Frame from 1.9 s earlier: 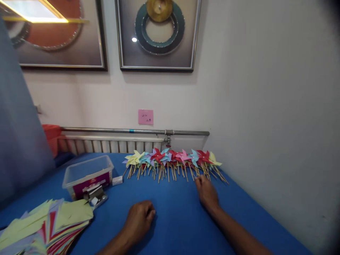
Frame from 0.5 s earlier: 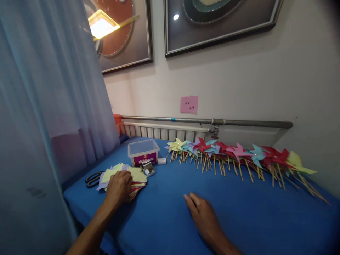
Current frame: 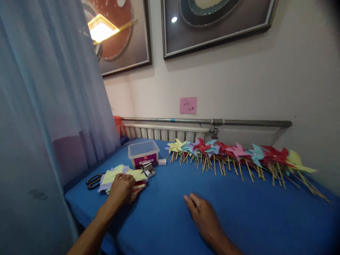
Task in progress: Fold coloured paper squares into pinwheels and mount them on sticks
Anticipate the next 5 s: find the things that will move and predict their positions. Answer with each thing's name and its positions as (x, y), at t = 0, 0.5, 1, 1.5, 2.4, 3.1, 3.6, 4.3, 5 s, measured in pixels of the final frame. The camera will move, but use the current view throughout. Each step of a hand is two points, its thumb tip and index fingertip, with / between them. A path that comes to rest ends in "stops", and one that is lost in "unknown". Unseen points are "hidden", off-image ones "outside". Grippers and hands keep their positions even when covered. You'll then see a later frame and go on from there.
pale yellow paper square: (137, 175) (135, 175) (137, 169) (195, 176) (201, 184) (201, 188) (203, 189) (204, 188) (199, 188)
left hand: (131, 187)/(133, 187) (128, 181)/(130, 182) (132, 173)/(134, 177) (191, 171)/(186, 173) (196, 176)/(190, 177) (190, 180)/(192, 183) (195, 182)/(198, 185) (199, 186)/(200, 189) (199, 184)/(193, 187)
right hand: (184, 195)/(193, 209) (184, 195)/(193, 210) (183, 196)/(192, 210) (210, 175)/(194, 174) (206, 179)/(201, 177) (201, 182)/(198, 183) (203, 180)/(199, 180) (201, 182)/(202, 181) (200, 182)/(199, 180)

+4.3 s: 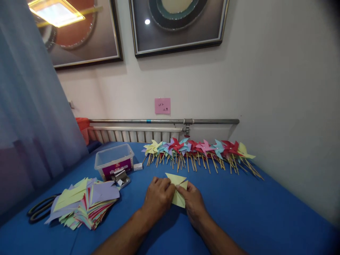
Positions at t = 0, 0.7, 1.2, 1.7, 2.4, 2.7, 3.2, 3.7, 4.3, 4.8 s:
left hand: (172, 187)/(174, 190) (172, 185)/(167, 189) (172, 185)/(166, 189) (171, 182)/(165, 188) (173, 182)/(168, 190) (173, 184)/(168, 189) stops

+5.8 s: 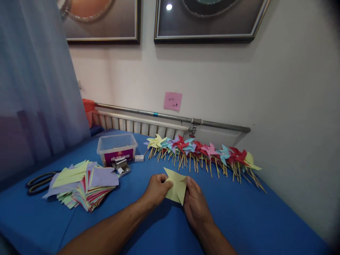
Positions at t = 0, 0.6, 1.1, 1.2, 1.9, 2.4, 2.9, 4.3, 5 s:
right hand: (185, 174)/(179, 175) (183, 177)/(181, 176) (176, 182)/(177, 178) stops

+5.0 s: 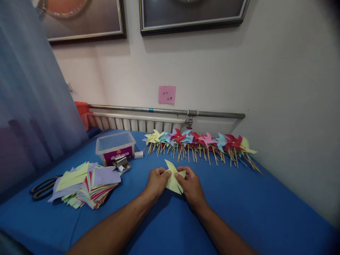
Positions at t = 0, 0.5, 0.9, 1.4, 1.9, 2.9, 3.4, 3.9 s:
left hand: (173, 170)/(167, 177) (174, 171)/(168, 177) (174, 175)/(169, 177) (174, 173)/(170, 177) (175, 170)/(169, 177) (171, 174)/(170, 169) (170, 174)/(172, 171) (169, 174)/(173, 170)

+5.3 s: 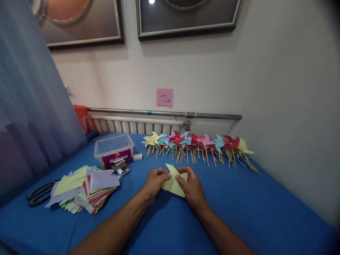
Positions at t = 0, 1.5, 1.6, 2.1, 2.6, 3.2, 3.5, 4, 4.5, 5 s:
pale yellow paper square: (174, 181) (173, 180) (173, 181) (166, 174) (167, 177) (170, 178) stops
left hand: (172, 174)/(169, 175) (174, 178)/(166, 179) (173, 177)/(166, 179) (165, 170)/(159, 171) (170, 174)/(164, 176) (172, 175)/(166, 177) stops
right hand: (175, 174)/(178, 171) (172, 175)/(176, 169) (171, 175)/(176, 169) (173, 176)/(173, 163) (171, 174)/(173, 177) (172, 173)/(179, 161) (172, 173)/(179, 164) (171, 173)/(178, 166) (171, 174)/(176, 169) (171, 175)/(175, 170)

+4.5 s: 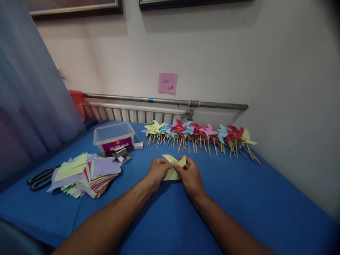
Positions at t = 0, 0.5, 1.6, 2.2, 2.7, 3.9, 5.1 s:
pale yellow paper square: (174, 167) (174, 167) (168, 162) (169, 159) (170, 160) (172, 162) (175, 164)
left hand: (176, 164)/(169, 166) (176, 164)/(169, 166) (169, 158)/(163, 160) (171, 160)/(166, 162) (171, 161)/(166, 164) (174, 161)/(169, 163) (177, 164)/(170, 166)
right hand: (173, 162)/(178, 157) (174, 163)/(177, 159) (174, 171)/(171, 160) (173, 164)/(172, 167) (175, 164)/(175, 170) (176, 159)/(178, 158) (175, 163)/(178, 158)

